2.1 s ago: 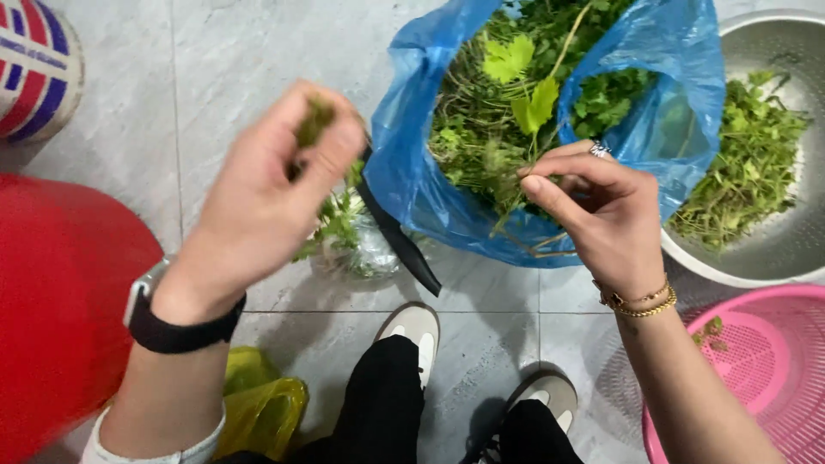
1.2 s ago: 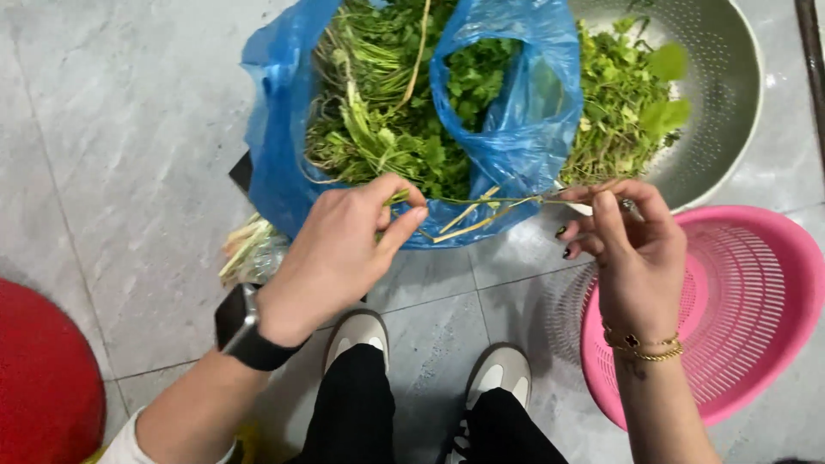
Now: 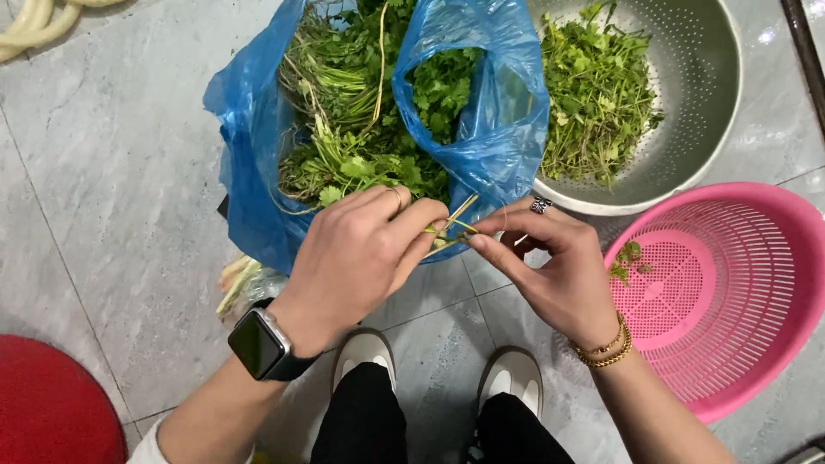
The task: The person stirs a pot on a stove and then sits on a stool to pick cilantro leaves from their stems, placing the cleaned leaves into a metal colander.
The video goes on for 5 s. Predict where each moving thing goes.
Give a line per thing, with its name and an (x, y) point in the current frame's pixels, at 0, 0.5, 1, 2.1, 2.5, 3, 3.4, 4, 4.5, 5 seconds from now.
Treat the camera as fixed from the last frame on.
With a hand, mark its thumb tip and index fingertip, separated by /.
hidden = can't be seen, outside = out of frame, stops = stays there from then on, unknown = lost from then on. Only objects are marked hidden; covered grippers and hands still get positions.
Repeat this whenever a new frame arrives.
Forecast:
bunch of cilantro: (431, 232) (392, 191) (303, 143) (290, 147) (360, 192) (434, 201) (423, 204) (328, 183) (228, 192) (174, 233)
broad-leaved cilantro sprig: (462, 226) (459, 232) (456, 230) (507, 238) (540, 201) (508, 193) (497, 198) hidden hidden hidden
left hand: (436, 230)/(435, 218) (415, 197)/(422, 202) (325, 149)/(338, 157) (308, 157)/(318, 169) (393, 206)/(395, 195) (455, 206)/(462, 183) (455, 201)/(459, 200) (363, 168)/(373, 165) (198, 141)/(211, 143) (139, 173)/(144, 170)
right hand: (471, 247)/(472, 230) (479, 244)/(478, 231) (492, 236)/(495, 225) (566, 278)/(561, 250) (615, 232)/(615, 220) (572, 215)/(571, 197) (549, 228)/(549, 207) (583, 163)/(564, 142) (447, 251)/(448, 246) (465, 245)/(465, 239)

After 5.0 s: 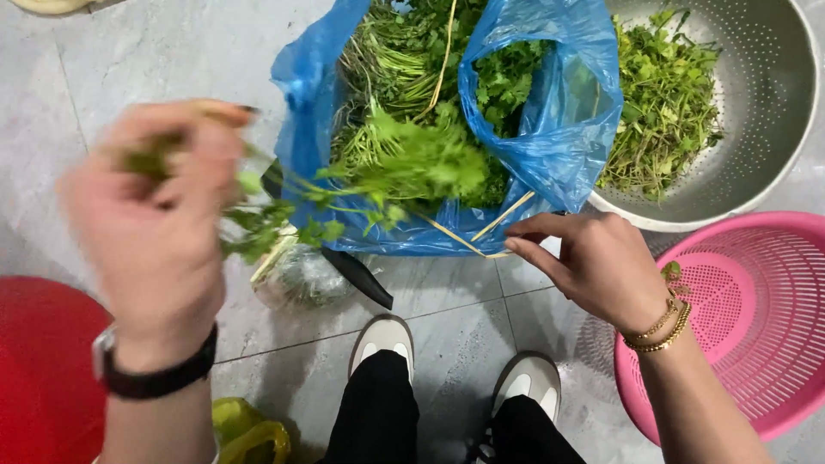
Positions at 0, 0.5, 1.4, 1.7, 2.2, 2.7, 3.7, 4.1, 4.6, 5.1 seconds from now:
bunch of cilantro: (245, 200) (313, 249) (281, 277) (222, 270) (224, 268) (210, 270) (242, 270) (267, 254) (265, 251) (274, 238)
left hand: (222, 137)/(225, 134) (344, 211)/(357, 216) (268, 288)/(280, 283) (121, 265)/(149, 259) (112, 243)/(155, 250) (123, 279)/(182, 274) (236, 281)/(278, 289) (282, 259)/(307, 274) (279, 252)/(303, 272) (290, 241)/(309, 263)
right hand: (510, 245)/(508, 239) (456, 224)/(457, 199) (498, 131)/(512, 139) (504, 140)/(518, 149) (520, 139)/(520, 133) (495, 146)/(501, 139) (372, 114)/(390, 111) (437, 78)/(446, 78) (352, 125)/(388, 105) (417, 96)/(425, 84)

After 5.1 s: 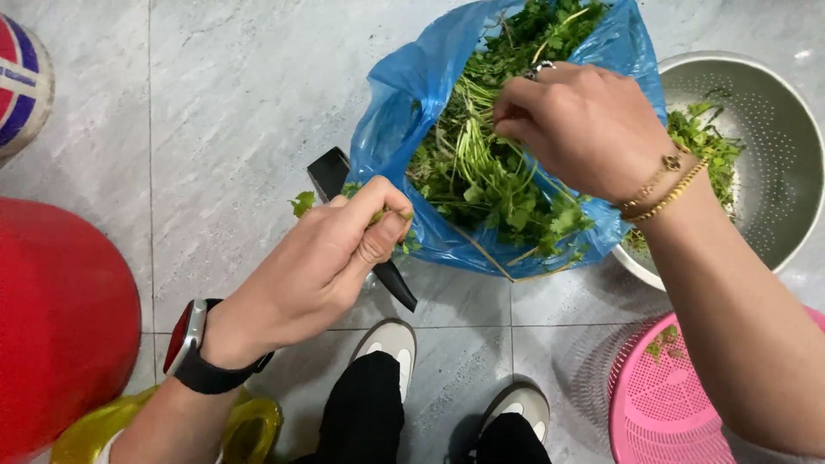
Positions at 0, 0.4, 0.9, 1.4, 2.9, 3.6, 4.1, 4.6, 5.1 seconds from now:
bunch of cilantro: (380, 217) (393, 219) (397, 212) (448, 217) (485, 162) (584, 209) (591, 221) (645, 220) (568, 206)
long cilantro sprig: hidden (541, 188) (563, 189) hidden (644, 247) (712, 269) (721, 294) hidden hidden
left hand: (401, 221)/(398, 245) (412, 227)/(409, 247) (426, 219)/(418, 242) (488, 247)/(464, 250) (508, 173)/(469, 187) (708, 295)/(743, 248) (688, 293)/(709, 283) (688, 240)/(692, 253) (588, 197)/(600, 195)
right hand: (500, 126)/(508, 118) (541, 166)/(537, 145) (638, 100)/(631, 96) unknown

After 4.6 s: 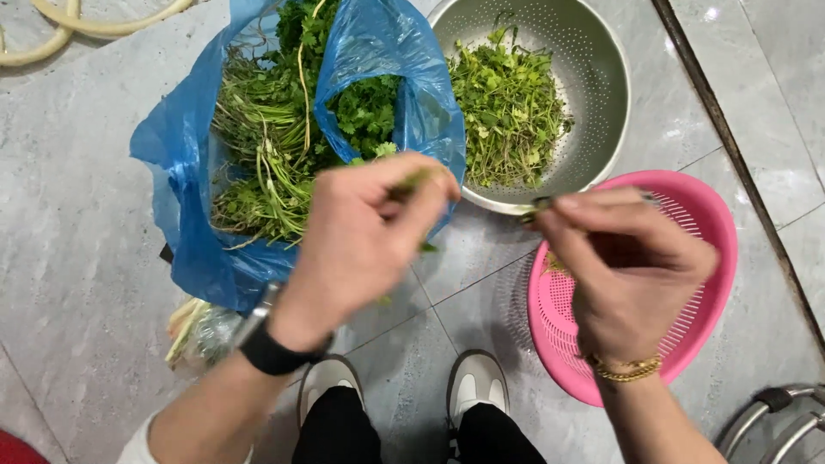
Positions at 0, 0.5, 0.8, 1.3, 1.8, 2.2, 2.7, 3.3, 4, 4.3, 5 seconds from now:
bunch of cilantro: (406, 189) (293, 222) (267, 234) (115, 235) (87, 277) (124, 273) (66, 274) outside (158, 278) (216, 285) (303, 270)
thin cilantro sprig: hidden hidden hidden hidden hidden hidden (351, 251) (380, 232) (402, 210) (416, 214) (446, 211)
left hand: (448, 191)/(462, 199) (297, 209)/(330, 193) (249, 209)/(286, 194) outside/(50, 136) (37, 209)/(94, 224) (91, 204)/(133, 184) outside outside (138, 300)/(189, 305) (233, 263)/(248, 287) (344, 265)/(349, 259)
right hand: (538, 210)/(561, 203) (507, 181)/(513, 142) (361, 253)/(347, 222) (398, 244)/(395, 234) (417, 235)/(415, 224) (349, 313)/(337, 282) (364, 301)/(352, 288) (456, 257)/(452, 238) (477, 202)/(479, 185) (512, 204)/(515, 188) (553, 181)/(550, 168)

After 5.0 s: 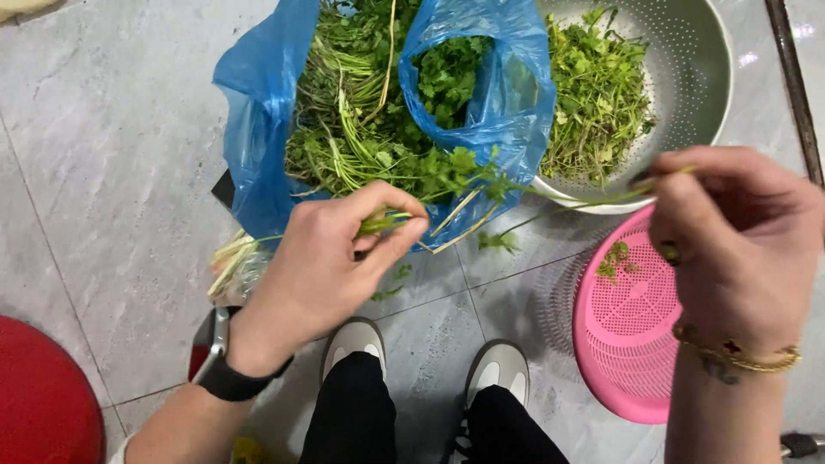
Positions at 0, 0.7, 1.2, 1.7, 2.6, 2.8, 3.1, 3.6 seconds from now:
bunch of cilantro: (378, 229) (450, 243) (432, 241) (258, 300) (329, 293) (325, 290) (299, 304) (300, 300)
thin cilantro sprig: (528, 193) (504, 232) hidden hidden hidden hidden hidden hidden
small cilantro piece: hidden hidden (512, 215) (512, 215) (529, 248) (595, 227) hidden hidden
left hand: (422, 231)/(425, 226) (503, 247)/(505, 241) (455, 197)/(465, 198) (157, 313)/(125, 312) (286, 238)/(265, 272) (324, 247)/(315, 261) (337, 238)/(326, 237) (335, 215)/(311, 232)
right hand: (664, 179)/(661, 165) (532, 240)/(542, 216) (569, 237)/(583, 234) (526, 247)/(520, 229) (557, 264)/(556, 262) (623, 257)/(621, 256) (710, 118)/(748, 74) (383, 202)/(392, 197)

